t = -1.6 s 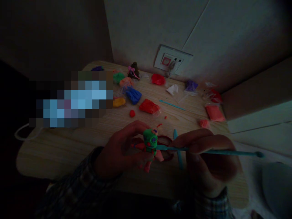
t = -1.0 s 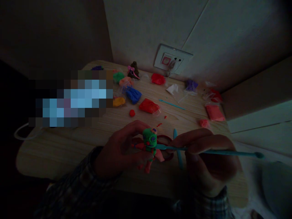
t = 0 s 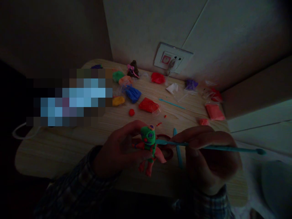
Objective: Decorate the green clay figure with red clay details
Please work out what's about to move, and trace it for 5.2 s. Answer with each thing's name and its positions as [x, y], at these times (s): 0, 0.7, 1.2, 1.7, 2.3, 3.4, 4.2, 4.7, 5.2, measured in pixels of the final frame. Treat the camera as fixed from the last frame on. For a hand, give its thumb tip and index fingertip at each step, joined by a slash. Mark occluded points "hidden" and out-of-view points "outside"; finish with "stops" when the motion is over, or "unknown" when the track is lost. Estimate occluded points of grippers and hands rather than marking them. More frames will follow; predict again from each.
long blue sculpting tool with paddle tip: [209, 147] [210, 148] [210, 149] [208, 149] [207, 150] stops
right hand: [183, 145]/[187, 149] [188, 147]/[192, 149] [192, 152]/[193, 154] [188, 151]/[185, 154] [185, 150]/[182, 154] stops

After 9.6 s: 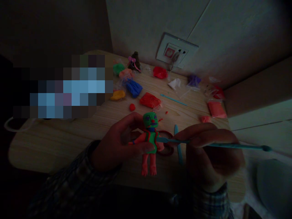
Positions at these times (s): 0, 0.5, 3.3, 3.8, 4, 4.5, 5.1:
green and pink clay figure: [151, 143] [150, 143] [150, 142] [148, 137] [147, 135] [146, 130] [133, 121]
long blue sculpting tool with paddle tip: [212, 145] [214, 146] [205, 142] [200, 141] [203, 139] [199, 131] [176, 119]
right hand: [189, 142]/[188, 145] [190, 144]/[188, 146] [189, 144]/[188, 146] [188, 144]/[192, 146] [200, 140]/[203, 142] [198, 134]/[196, 133] [176, 118]/[169, 111]

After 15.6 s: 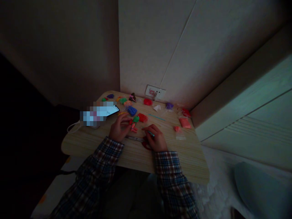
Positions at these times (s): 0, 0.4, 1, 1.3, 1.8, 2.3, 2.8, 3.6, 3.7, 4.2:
green and pink clay figure: [135, 123] [135, 125] [134, 127] [133, 128] [132, 129] [132, 129] [131, 133] [130, 127] [125, 124] [129, 126]
long blue sculpting tool with paddle tip: [151, 133] [151, 133] [151, 133] [151, 133] [151, 133] [147, 137] [138, 139] [137, 141] stops
left hand: [132, 125]/[129, 114] [132, 128]/[131, 118] [133, 129]/[133, 121] [133, 129]/[134, 121] [137, 130]/[135, 122] [136, 129]/[135, 121] [132, 126]/[131, 116] [134, 130]/[131, 115] [130, 127]/[127, 113] [129, 123]/[127, 114]
right hand: [146, 132]/[141, 131] [146, 131]/[141, 131] [144, 131]/[142, 130] [143, 132]/[142, 130] [145, 131]/[141, 130] [143, 135]/[137, 133] [140, 136]/[134, 135] [139, 136]/[139, 133] [140, 135]/[140, 133] [141, 135]/[140, 122]

